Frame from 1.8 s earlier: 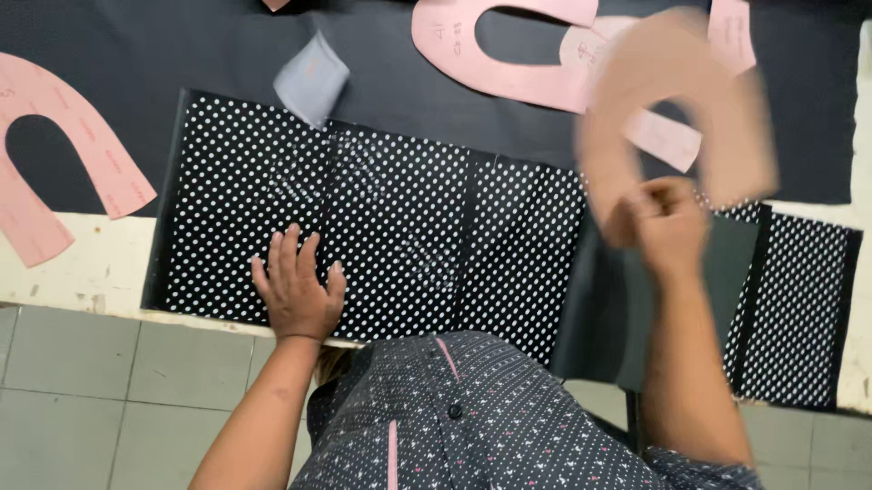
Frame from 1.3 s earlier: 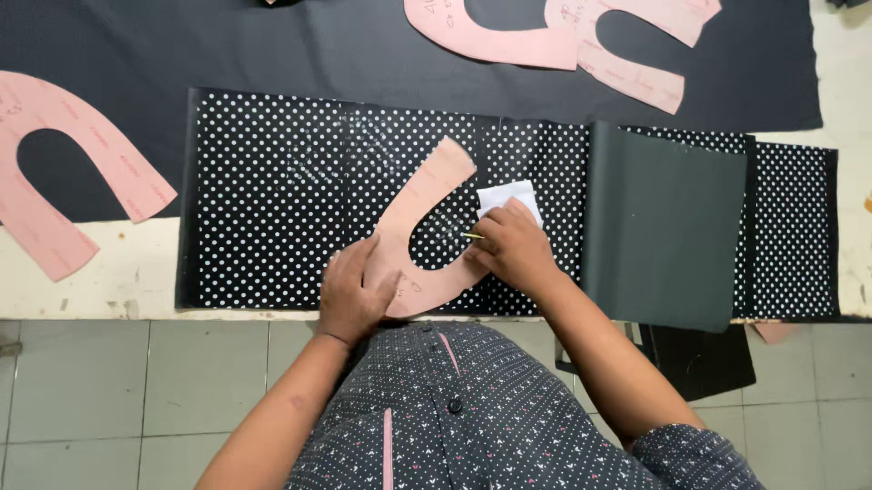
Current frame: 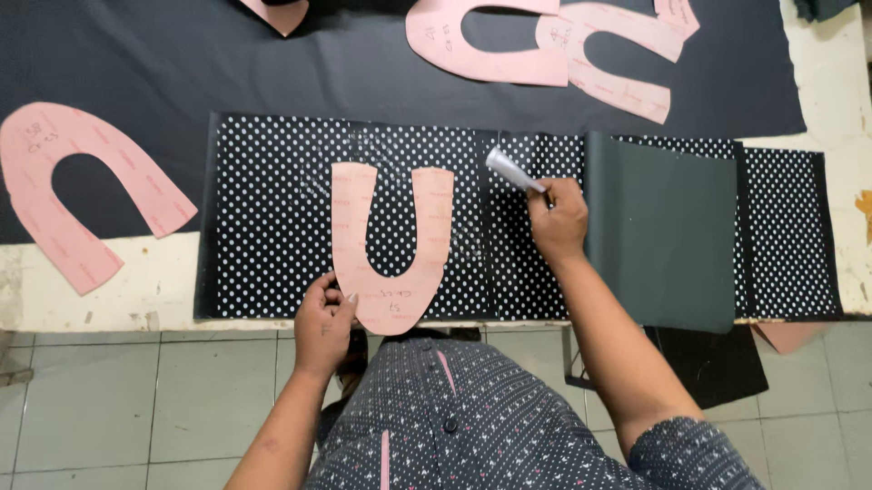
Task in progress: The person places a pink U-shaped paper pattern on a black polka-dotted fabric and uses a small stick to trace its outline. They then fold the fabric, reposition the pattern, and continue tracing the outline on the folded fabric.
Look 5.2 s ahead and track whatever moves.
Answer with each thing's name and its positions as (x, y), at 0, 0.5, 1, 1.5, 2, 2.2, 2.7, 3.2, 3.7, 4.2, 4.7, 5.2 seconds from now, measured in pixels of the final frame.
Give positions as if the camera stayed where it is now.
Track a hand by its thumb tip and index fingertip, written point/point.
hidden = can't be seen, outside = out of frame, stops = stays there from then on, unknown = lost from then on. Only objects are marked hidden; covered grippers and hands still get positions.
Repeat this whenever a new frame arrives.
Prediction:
pink U-shaped paper pattern: (390, 291) (394, 301) (392, 304) (415, 310) (520, 270) (518, 270) (450, 295) (438, 295) (497, 234) (456, 289) (434, 285) (444, 283)
pink U-shaped paper pattern: (446, 27) (442, 21) (456, 14) (488, 98) stops
folded white paper: (514, 171) (439, 79) stops
small yellow stick: (549, 199) (525, 135) (504, 78) (540, 165) (578, 254) (574, 253) hidden hidden hidden hidden hidden (504, 250)
left hand: (353, 297)/(342, 276) (354, 307)/(339, 289) (353, 310)/(338, 293) (375, 318)/(371, 307) (354, 279)/(340, 250) (353, 281)/(337, 251) (359, 280)/(349, 250) (387, 293)/(373, 255) (385, 290)/(372, 254) (387, 290)/(373, 253) (391, 293)/(375, 254) (390, 291)/(361, 250)
right hand: (533, 186)/(537, 186) (501, 88)/(507, 51) (498, 83)/(508, 78) (473, 231)/(487, 251) (548, 255)/(566, 246) (551, 256)/(571, 246) (493, 274)/(506, 257) (479, 274)/(495, 264) (536, 251)/(538, 247) (499, 275)/(499, 268) (477, 265)/(489, 242) (485, 260)/(498, 244)

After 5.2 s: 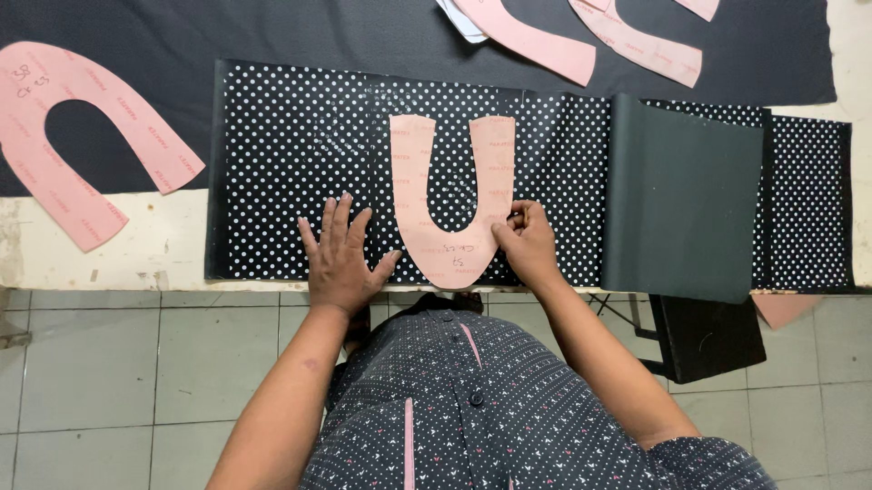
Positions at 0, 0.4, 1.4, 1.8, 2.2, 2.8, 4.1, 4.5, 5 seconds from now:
pink U-shaped paper pattern: (452, 248) (445, 250) (429, 293) (432, 300) (444, 272) (444, 251) stops
small yellow stick: (515, 215) (519, 218) hidden hidden hidden hidden hidden (512, 236) hidden
left hand: (397, 255)/(368, 211) (404, 255)/(384, 214) (399, 268)/(365, 214) (401, 268)/(366, 213) (402, 264)/(368, 213) (403, 262)/(385, 215) (406, 262)/(382, 213) (407, 262)/(385, 215) (411, 263)/(388, 217)
right hand: (496, 226)/(509, 209) (491, 228)/(507, 211) (479, 316)/(470, 305) (479, 321)/(471, 306) (488, 276)/(490, 274) (490, 241)/(505, 213) (484, 258)/(500, 213) stops

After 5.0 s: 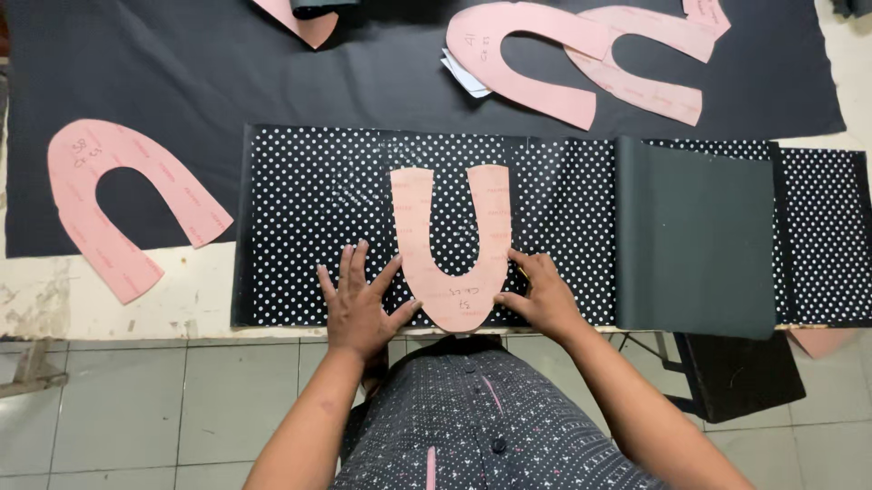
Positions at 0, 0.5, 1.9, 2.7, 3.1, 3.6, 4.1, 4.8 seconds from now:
pink U-shaped paper pattern: (455, 291) (456, 292) (450, 290) (457, 285) (461, 283) (475, 283) (469, 288) (362, 293)
small yellow stick: hidden hidden hidden (525, 274) (529, 271) (527, 264) (526, 258) (429, 254)
left hand: (420, 304)/(398, 260) (420, 305)/(395, 258) (418, 308)/(394, 260) (420, 301)/(397, 264) (371, 285)/(365, 270) (274, 294)/(256, 279) (280, 294)/(262, 280) (282, 302)/(267, 273)
right hand: (498, 298)/(511, 251) (500, 300)/(510, 257) (497, 294)/(506, 260) (503, 284)/(513, 253) (506, 279)/(518, 252) (491, 268)/(535, 247) (495, 265)/(514, 259) (402, 261)/(419, 249)

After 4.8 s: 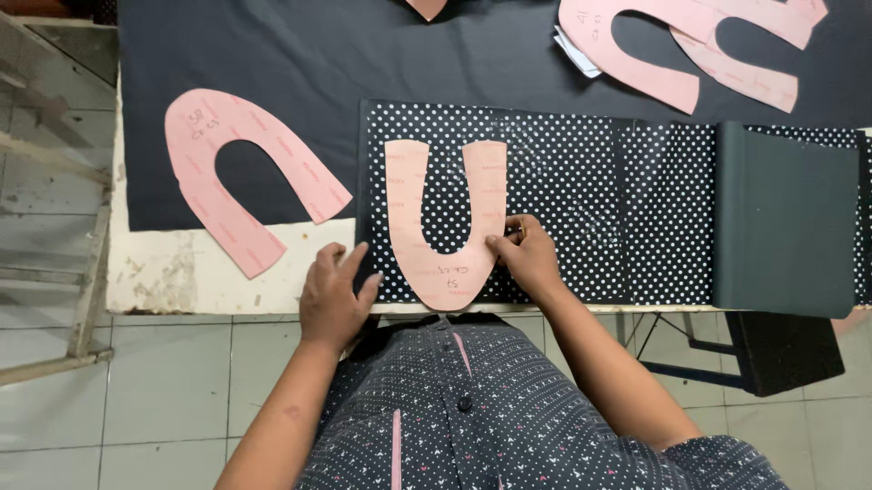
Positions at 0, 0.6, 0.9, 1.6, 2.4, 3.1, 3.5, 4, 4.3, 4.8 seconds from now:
pink U-shaped paper pattern: (447, 269) (447, 270) (497, 220) (453, 174) (475, 164) (728, 180) (780, 250) (852, 282) outside (826, 263)
black polka-dotted fabric: (572, 210) (572, 210) (572, 210) (572, 210) (572, 210) (592, 209) (611, 212) (668, 213) (674, 206) (669, 205)
small yellow stick: (516, 231) (522, 229) hidden hidden hidden hidden (805, 342) (868, 394) outside (809, 330)
left hand: (378, 278)/(362, 249) (387, 282)/(375, 247) (388, 279)/(375, 245) (381, 284)/(377, 252) (388, 284)/(377, 251) (381, 273)/(363, 244) (363, 259)/(353, 245) (477, 242)/(474, 234) (537, 247)/(540, 237) (503, 229)/(480, 218)
right hand: (490, 239)/(503, 227) (494, 237)/(502, 230) (549, 199)/(543, 191) (497, 221)/(506, 207) (522, 213)/(529, 194) (709, 262)/(715, 259) (761, 319)/(764, 317) (829, 362)/(831, 355) (847, 372)/(846, 361) (769, 305)/(772, 304)

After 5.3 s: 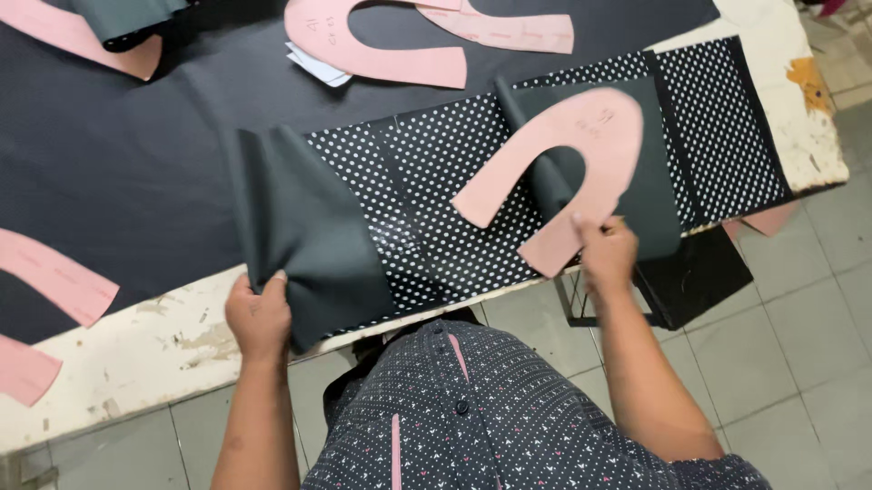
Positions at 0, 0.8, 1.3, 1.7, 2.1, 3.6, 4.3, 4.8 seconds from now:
pink U-shaped paper pattern: (583, 135) (820, 101) (534, 149) (415, 172) (390, 167) stops
black polka-dotted fabric: (456, 195) (444, 205) (421, 209) stops
left hand: (276, 274)/(272, 276) (200, 300)/(178, 298) (206, 302)/(157, 285) (351, 294)/(338, 262) (371, 309)/(356, 273) (360, 314)/(354, 288) stops
right hand: (580, 216)/(584, 220) (818, 147)/(804, 143) (591, 212)/(596, 203) (476, 216)/(484, 205) (459, 219)/(466, 198) (479, 272)/(474, 247) (481, 266)/(475, 247) (470, 232)/(474, 217)

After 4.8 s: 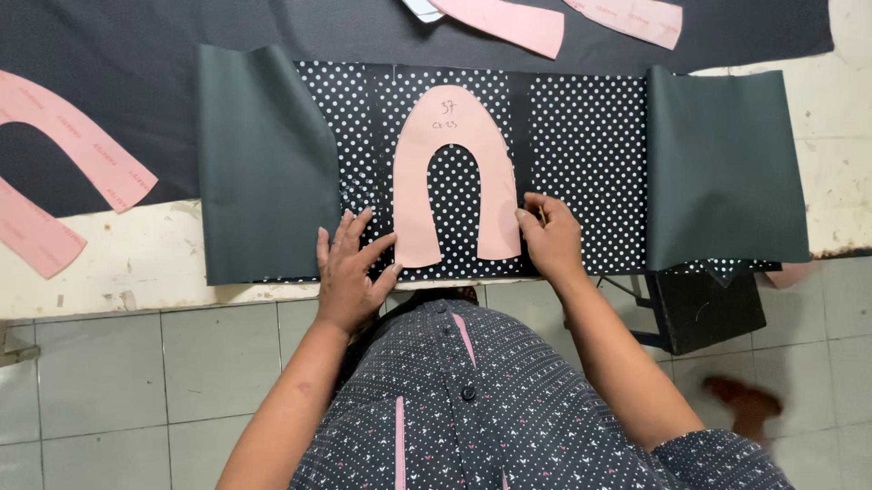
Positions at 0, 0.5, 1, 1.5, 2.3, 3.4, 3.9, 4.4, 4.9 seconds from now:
pink U-shaped paper pattern: (451, 129) (509, 33) (471, 244) (450, 241) stops
left hand: (397, 268)/(394, 241) (394, 266)/(384, 229) (403, 272)/(387, 229) (416, 274)/(394, 228) (416, 267)/(396, 220) (417, 261)/(390, 212) (412, 251)/(387, 198) (408, 253)/(386, 203) (408, 253)/(389, 209)
right hand: (520, 213)/(526, 199) (589, 145)/(585, 135) (530, 184)/(539, 168) (508, 195)/(519, 172) (502, 235)/(508, 205) (497, 235)/(509, 195) (497, 236)/(509, 197) stops

